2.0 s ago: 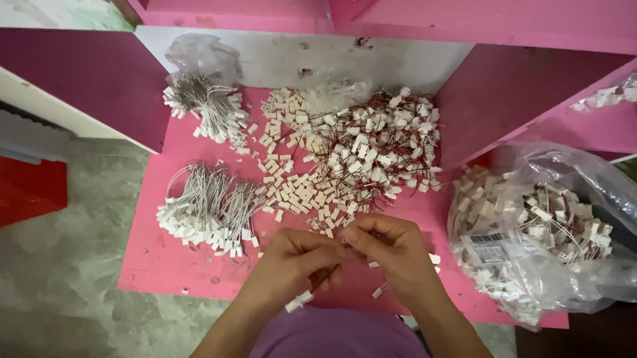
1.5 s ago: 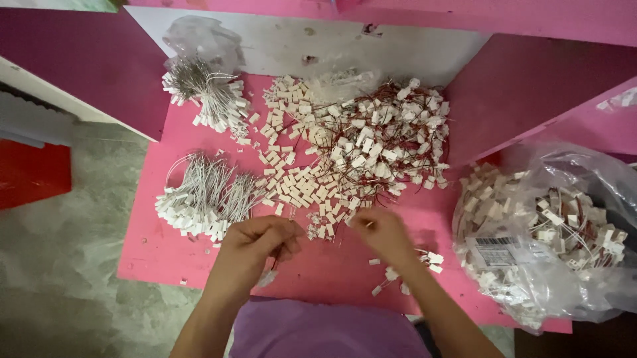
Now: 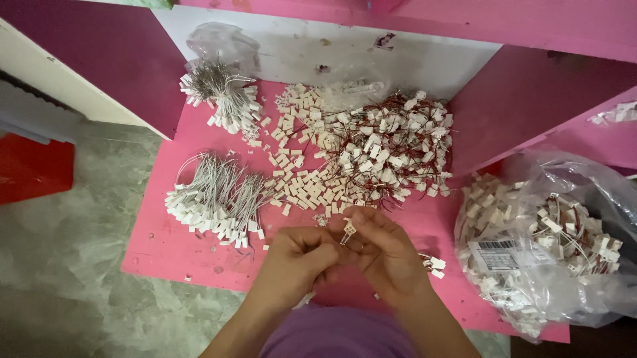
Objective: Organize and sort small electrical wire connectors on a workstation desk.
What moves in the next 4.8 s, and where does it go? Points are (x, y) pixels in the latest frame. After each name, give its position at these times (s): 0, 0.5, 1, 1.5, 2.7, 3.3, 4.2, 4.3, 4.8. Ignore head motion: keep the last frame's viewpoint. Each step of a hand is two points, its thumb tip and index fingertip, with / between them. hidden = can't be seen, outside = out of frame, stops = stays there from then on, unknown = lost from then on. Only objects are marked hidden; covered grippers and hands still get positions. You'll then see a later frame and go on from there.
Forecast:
white connector with red wires: (305, 297) (293, 300) (294, 300) (305, 289) (332, 280) (309, 289) (299, 279) (298, 278) (293, 273)
small cream connector housing: (349, 228) (347, 234) (344, 237) (345, 236) (365, 249) (341, 254) (340, 238) (340, 238) (331, 250)
left hand: (333, 250)/(336, 264) (330, 248)/(333, 264) (329, 247)/(330, 264) (334, 250)/(345, 259) (315, 247)/(304, 238) (331, 243)/(331, 233) (332, 247)/(335, 229) (333, 247)/(334, 230) (300, 245)/(301, 242)
right hand: (363, 217)/(348, 214) (360, 220)/(350, 217) (352, 225)/(346, 218) (357, 229)/(350, 222) (367, 238)/(365, 247) (343, 244)/(343, 256) (354, 233)/(352, 232) (352, 231)/(351, 233) (340, 244)/(337, 248)

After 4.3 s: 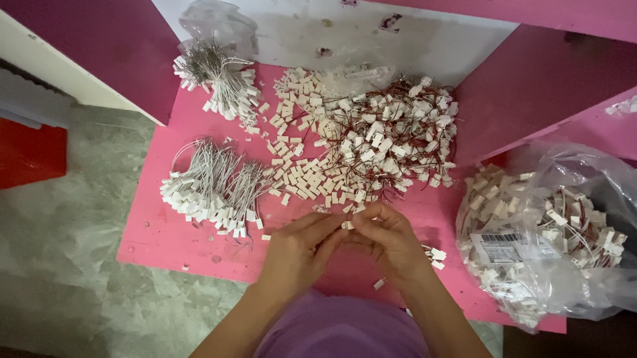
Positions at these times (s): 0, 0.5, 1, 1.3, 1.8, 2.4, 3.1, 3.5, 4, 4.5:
white connector with red wires: (303, 264) (298, 259) (309, 298) (313, 293) (375, 304) (378, 313) (384, 311) (387, 311) (389, 287) (384, 290)
small cream connector housing: (347, 226) (337, 237) (325, 249) (313, 241) (346, 261) (360, 269) (363, 271) (375, 263) (393, 240) (388, 243)
white connector with white wires: hidden hidden hidden (294, 223) (325, 234) (329, 226) (334, 224) (328, 251) (329, 273) (325, 268)
left hand: (341, 235)/(342, 218) (306, 231)/(306, 228) (281, 225)/(278, 236) (288, 235)/(296, 235) (307, 223)/(316, 225) (320, 224)/(326, 232) (336, 217)/(342, 218) (336, 201)/(350, 206) (355, 228)/(364, 247) (337, 234)/(358, 241)
right hand: (360, 219)/(359, 220) (347, 231)/(343, 235) (320, 230)/(316, 239) (302, 227)/(298, 236) (328, 245)/(323, 255) (336, 252)/(320, 250) (343, 252)/(328, 244) (355, 245)/(341, 237) (377, 212)/(367, 206) (371, 217)/(364, 213)

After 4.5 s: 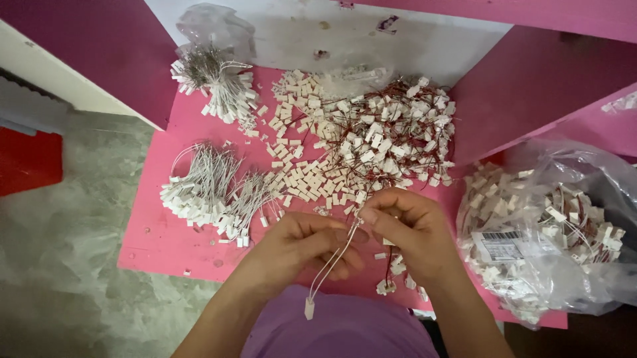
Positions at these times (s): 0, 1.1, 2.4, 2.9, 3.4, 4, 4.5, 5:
white connector with red wires: (385, 286) hidden hidden (354, 271) (336, 271) (340, 268) hidden hidden
small cream connector housing: (388, 241) (363, 227) (349, 235) (377, 239) (343, 241) (356, 236) (354, 224) (360, 228)
white connector with white wires: (327, 266) (317, 278) (292, 276) (341, 260) (321, 263) (325, 266) (340, 234) hidden
left hand: (338, 233)/(359, 240) (345, 248)/(346, 259) (344, 239)/(339, 256) (299, 239)/(308, 223) (319, 223)/(320, 219) (347, 224)/(349, 205) (349, 236)/(346, 219) (355, 237)/(356, 220)
right hand: (371, 215)/(364, 212) (368, 207)/(360, 216) (355, 221)/(345, 221) (381, 224)/(375, 236) (343, 227)/(338, 230) (358, 220)/(351, 226) (365, 215)/(361, 220) (367, 218)/(363, 224)

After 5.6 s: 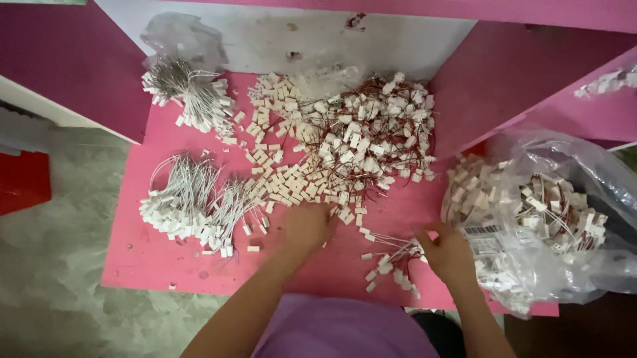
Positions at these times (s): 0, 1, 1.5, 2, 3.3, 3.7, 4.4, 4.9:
white connector with red wires: hidden (343, 204) (356, 238) (350, 229) (342, 233) (277, 280) (262, 299) (260, 309)
small cream connector housing: (313, 245) (313, 245) (313, 245) (313, 245) (313, 245) (313, 245) (321, 235) (327, 227)
left hand: (337, 219)/(325, 215) (335, 227)/(333, 220) (348, 222)/(357, 221) (340, 222)/(349, 217) (337, 241)/(339, 243) (298, 231)/(302, 231) (288, 249)/(282, 256) (296, 260)/(291, 264)
right hand: (415, 229)/(422, 227) (353, 225)/(351, 212) (366, 227)/(351, 222) (348, 235)/(351, 227) (352, 220)/(342, 218) (323, 222)/(320, 222) (315, 249)/(316, 234) (334, 225)/(320, 214)

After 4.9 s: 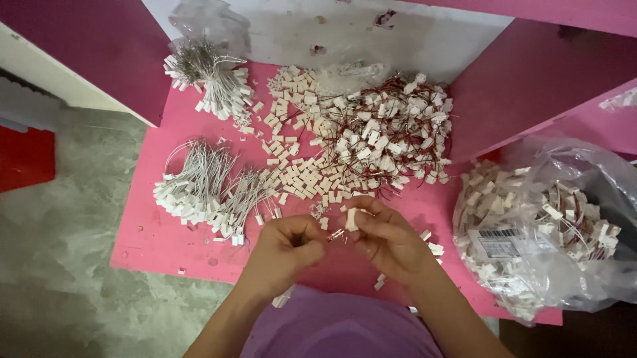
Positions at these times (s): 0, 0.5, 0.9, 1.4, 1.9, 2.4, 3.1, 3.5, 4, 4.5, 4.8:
white connector with red wires: (283, 296) (287, 297) (300, 291) (294, 292) (287, 301) (284, 303) (279, 301) (300, 295) (344, 238) (328, 265) (320, 265)
small cream connector housing: (351, 220) (350, 230) (346, 222) (341, 242) (354, 235) (365, 242) (359, 242) (355, 235) (352, 236) (372, 238) (367, 240)
left hand: (319, 250)/(315, 253) (325, 250)/(320, 253) (327, 233)/(324, 239) (327, 238)/(324, 243) (325, 253)/(326, 257) (334, 259)/(330, 262) (335, 255)/(326, 262) (338, 251)/(340, 253) (340, 246)/(335, 251) (287, 205)/(286, 205) (312, 228)/(303, 225)
right hand: (359, 218)/(345, 206) (357, 218)/(346, 216) (349, 230)/(332, 210) (344, 254)/(332, 239) (359, 247)/(350, 227) (371, 250)/(352, 234) (368, 241)/(355, 236) (361, 234)/(353, 232) (360, 235)/(353, 229) (375, 229)/(369, 231) (370, 233)/(366, 238)

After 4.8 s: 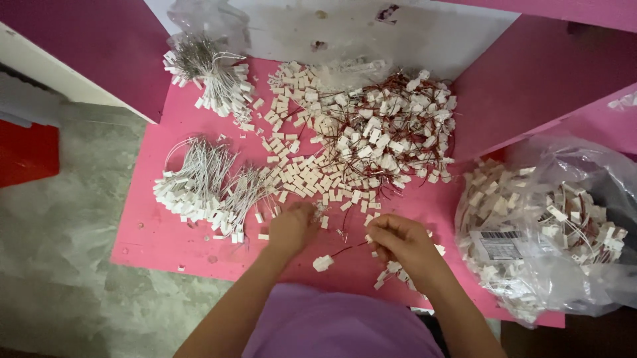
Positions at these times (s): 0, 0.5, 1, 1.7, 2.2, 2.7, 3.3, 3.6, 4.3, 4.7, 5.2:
white connector with red wires: (322, 263) (326, 261) (338, 231) (332, 247) (327, 257) (330, 292) (267, 268) (298, 292) (317, 261) hidden hidden
white connector with white wires: hidden hidden hidden hidden hidden (279, 219) (297, 214) (317, 216) (308, 234) (309, 259) (307, 263)
small cream connector housing: (369, 238) (370, 238) (357, 230) (354, 230) (371, 229) (355, 244) (312, 237) (329, 239) (341, 235) (348, 229) (358, 220)
left hand: (315, 225)/(305, 223) (306, 218)/(300, 215) (345, 235)/(341, 221) (349, 241)/(347, 222) (254, 218)/(254, 219) (261, 204)/(263, 214) (267, 205)/(269, 199) (302, 214)/(312, 214) (315, 201)/(322, 203) (329, 235)/(338, 240) (329, 238)/(335, 245)
right hand: (372, 232)/(369, 236) (372, 229)/(369, 237) (365, 227)/(361, 227) (366, 225)/(365, 226) (375, 222)/(370, 227) (351, 228)/(351, 242) (311, 225)/(307, 233) (327, 228)/(322, 238) (336, 228)/(325, 219) (360, 205)/(352, 206) (366, 207)/(357, 209)

